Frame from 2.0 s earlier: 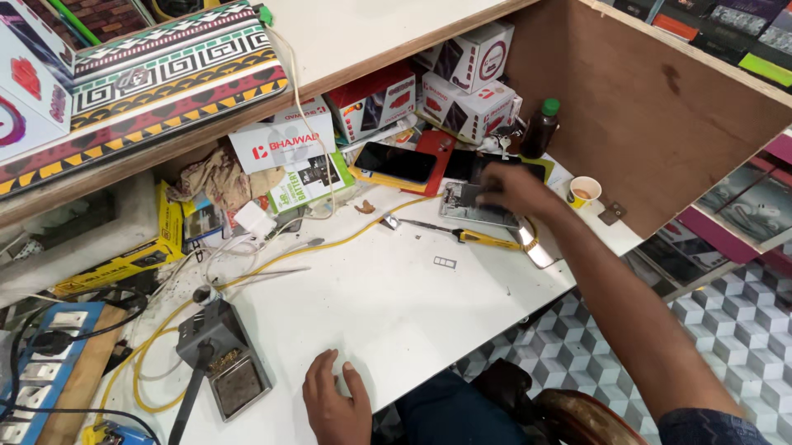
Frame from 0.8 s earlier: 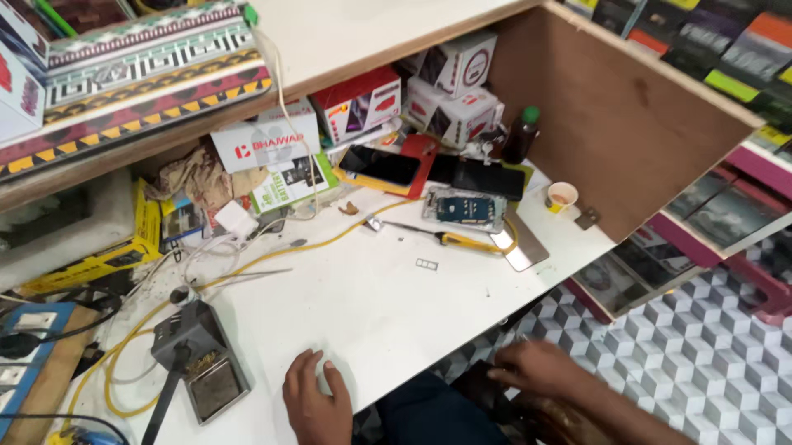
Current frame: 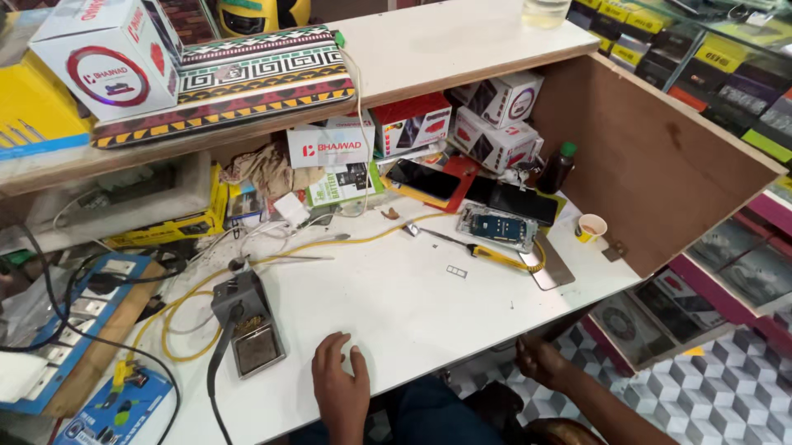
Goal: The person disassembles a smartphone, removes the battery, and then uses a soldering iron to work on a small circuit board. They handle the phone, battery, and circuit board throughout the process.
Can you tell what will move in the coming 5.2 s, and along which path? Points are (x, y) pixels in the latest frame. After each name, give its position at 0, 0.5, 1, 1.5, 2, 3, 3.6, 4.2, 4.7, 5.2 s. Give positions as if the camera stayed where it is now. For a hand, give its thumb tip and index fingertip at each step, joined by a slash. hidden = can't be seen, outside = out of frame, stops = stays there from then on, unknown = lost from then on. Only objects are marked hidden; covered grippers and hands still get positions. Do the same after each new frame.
desk drawer: hidden (512, 344) (520, 359) (530, 356) stops
right hand: (512, 344)/(516, 349) (527, 323)/(506, 342) (518, 395)/(510, 369) (548, 444)/(540, 416) (464, 359)/(461, 351) unknown

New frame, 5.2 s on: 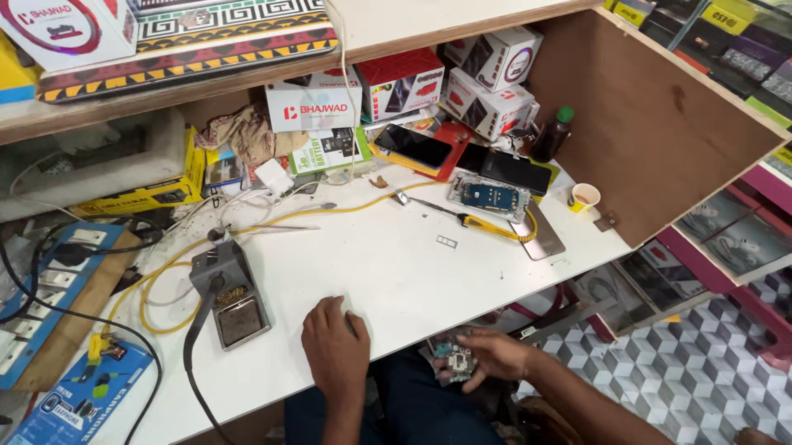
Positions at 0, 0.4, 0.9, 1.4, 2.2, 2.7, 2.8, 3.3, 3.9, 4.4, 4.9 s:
teal circuit board: (448, 361) (441, 375) (432, 362) (393, 353) (365, 340) (359, 330) (360, 329) (360, 329) (366, 324) (349, 287) (343, 300)
dark circuit board with metal shields: (460, 362) (453, 368) (451, 357) (422, 348) hidden hidden hidden hidden hidden hidden hidden
desk drawer: (526, 321) (526, 321) (526, 321) (526, 321) (526, 321) (506, 326) (501, 322) (488, 316) hidden hidden hidden
left hand: (350, 313)/(338, 299) (352, 315)/(342, 299) (383, 326)/(370, 305) (388, 347)/(382, 343) (365, 330)/(366, 335) (358, 326)/(359, 330) (359, 325)/(362, 328) (361, 325)/(363, 331) (369, 332)/(370, 334) (343, 309)/(347, 299) (342, 315)/(323, 288)
right hand: (460, 331)/(441, 338) (458, 334)/(432, 349) (465, 322)/(436, 339) (436, 320)/(409, 334) (440, 308)/(431, 289) (500, 368)/(470, 341) (505, 351)/(474, 329) (497, 319)/(469, 318) (489, 325)/(475, 315) (455, 390)/(441, 359) (362, 319)/(361, 293)

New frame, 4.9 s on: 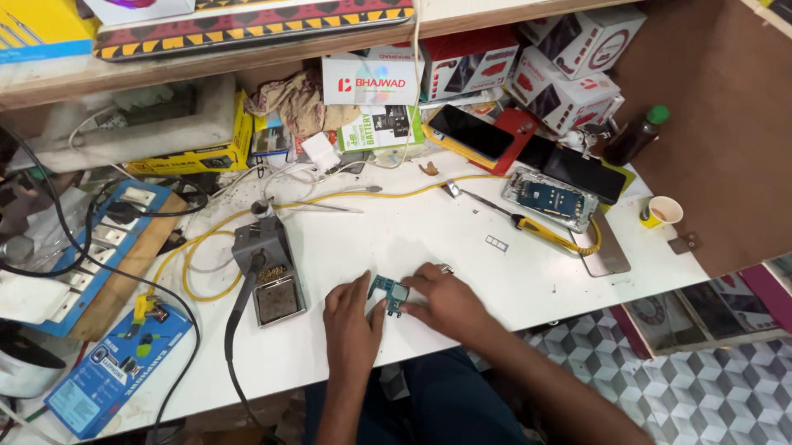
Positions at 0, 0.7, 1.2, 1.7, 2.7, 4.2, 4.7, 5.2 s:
teal circuit board: (391, 294) (391, 280) (390, 272) (390, 272) (401, 267) stops
grey soldering iron: (247, 287) (247, 287) (247, 287) (317, 285) (496, 275) (486, 298) stops
left hand: (384, 303)/(367, 274) (379, 303)/(366, 277) (410, 354)/(414, 342) (419, 425)/(422, 418) (396, 292)/(385, 278) (403, 309)/(397, 300) stops
right hand: (404, 311)/(405, 284) (415, 287)/(409, 281) (303, 287)/(296, 249) (287, 285)/(280, 270) (473, 276)/(472, 272) (452, 298)/(459, 290) stops

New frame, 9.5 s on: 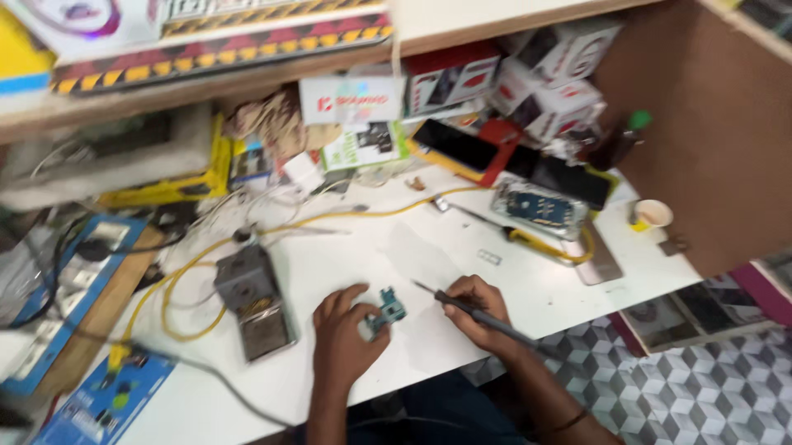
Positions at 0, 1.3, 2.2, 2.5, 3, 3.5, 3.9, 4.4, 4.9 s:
small white flux jar: (244, 235) (244, 235) (244, 235) (244, 235) (244, 235) (279, 240) (313, 245) (364, 253) (365, 270)
left hand: (384, 329)/(377, 318) (380, 319)/(367, 301) (381, 316)/(369, 301) (380, 317)/(371, 302) (379, 315)/(371, 302) (270, 231)/(231, 208) (259, 228)/(239, 211) (373, 263)/(358, 241) (378, 280)/(353, 256)
right hand: (446, 307)/(451, 299) (447, 296)/(443, 279) (432, 322)/(439, 313) (429, 323)/(436, 309) (438, 308)/(444, 303) (444, 300)/(454, 294) (445, 302)/(455, 292) (446, 298)/(457, 289) (448, 295)/(455, 283)

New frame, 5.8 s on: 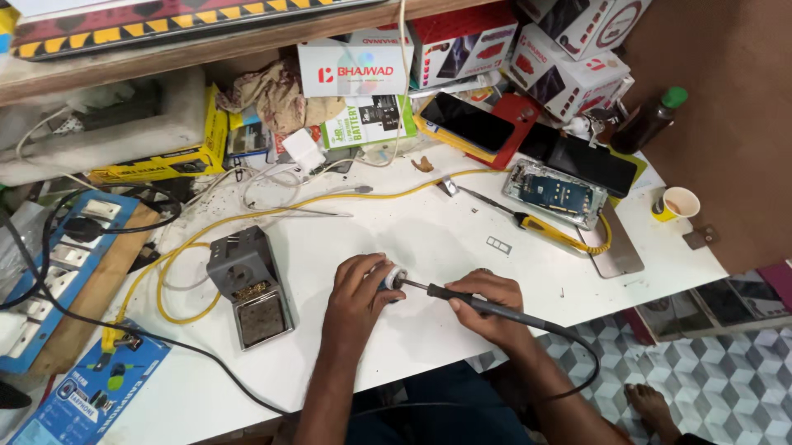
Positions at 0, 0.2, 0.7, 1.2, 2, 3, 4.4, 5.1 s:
grey soldering iron: (476, 303) (474, 307) (466, 303) (489, 283) (476, 293) (484, 289) (471, 322) (469, 327)
small white flux jar: (392, 278) (401, 282) (406, 285) (379, 272) (398, 282) (334, 261) (325, 260) (325, 260)
left hand: (403, 297)/(390, 264) (408, 300)/(400, 269) (410, 302)/(406, 275) (390, 291)/(372, 261) (408, 300)/(391, 266) (349, 268)/(324, 256) (381, 312)/(361, 291) (380, 312)/(361, 291)
right hand: (451, 303)/(450, 290) (443, 304)/(444, 286) (437, 305)/(435, 289) (467, 282)/(458, 276) (449, 294)/(445, 282) (461, 288)/(452, 283) (442, 325)/(438, 315) (445, 327)/(436, 314)

